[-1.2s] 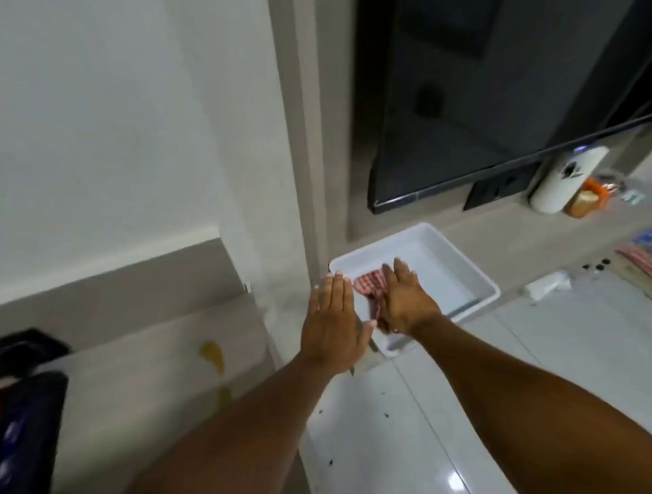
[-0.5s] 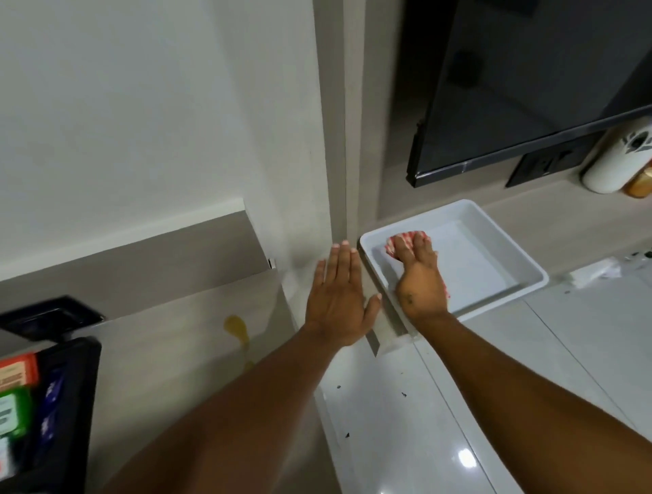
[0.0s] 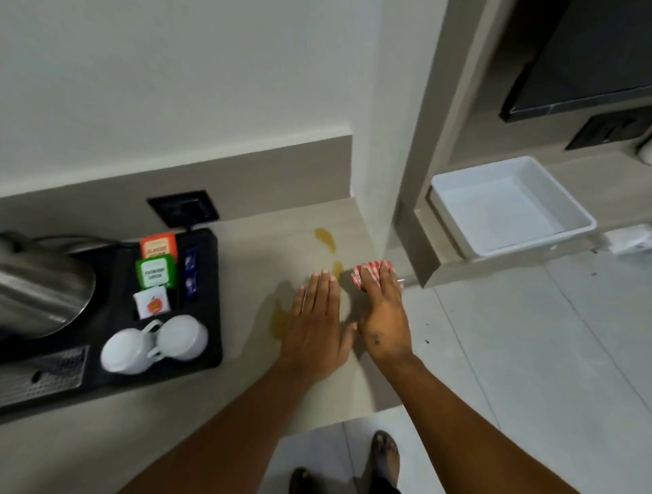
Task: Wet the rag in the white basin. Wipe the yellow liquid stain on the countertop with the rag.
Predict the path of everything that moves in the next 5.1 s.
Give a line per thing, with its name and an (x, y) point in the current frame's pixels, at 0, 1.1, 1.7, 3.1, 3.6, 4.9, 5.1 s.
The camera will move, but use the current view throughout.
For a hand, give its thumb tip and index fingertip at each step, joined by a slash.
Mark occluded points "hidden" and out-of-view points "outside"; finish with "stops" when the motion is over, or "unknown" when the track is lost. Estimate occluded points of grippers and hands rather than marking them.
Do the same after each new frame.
red and white checkered rag: (372, 276) (354, 267) (327, 224) (289, 252) (342, 275) (363, 293) (317, 343)
left hand: (351, 324)/(331, 281) (281, 389)/(247, 348) (283, 390)/(248, 347) (284, 391)/(247, 345) (273, 409)/(236, 368) (272, 410)/(239, 367) (272, 410)/(242, 363)
right hand: (362, 293)/(372, 262) (344, 277)/(345, 258) (314, 232)/(321, 216) (291, 265)/(273, 257) (346, 291)/(331, 276) (356, 306)/(349, 287) (306, 366)/(297, 331)

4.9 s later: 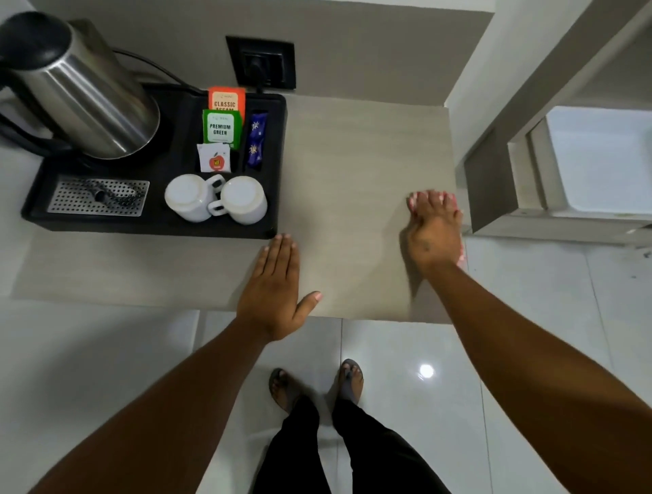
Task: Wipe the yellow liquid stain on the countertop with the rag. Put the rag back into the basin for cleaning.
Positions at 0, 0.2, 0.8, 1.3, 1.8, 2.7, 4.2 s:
red and white checkered rag: (435, 211) (376, 245) (435, 172) (336, 133) (419, 193) (394, 266) (577, 150)
left hand: (317, 291)/(292, 246) (317, 291)/(295, 243) (316, 291)/(297, 238) (316, 293)/(297, 238) (316, 291)/(297, 237) (323, 290)/(296, 239) (561, 166)/(536, 127)
right hand: (423, 222)/(419, 201) (359, 263)/(357, 229) (422, 181)/(424, 160) (329, 154)/(318, 138) (410, 209)/(407, 192) (374, 271)/(373, 242) (561, 159)/(575, 131)

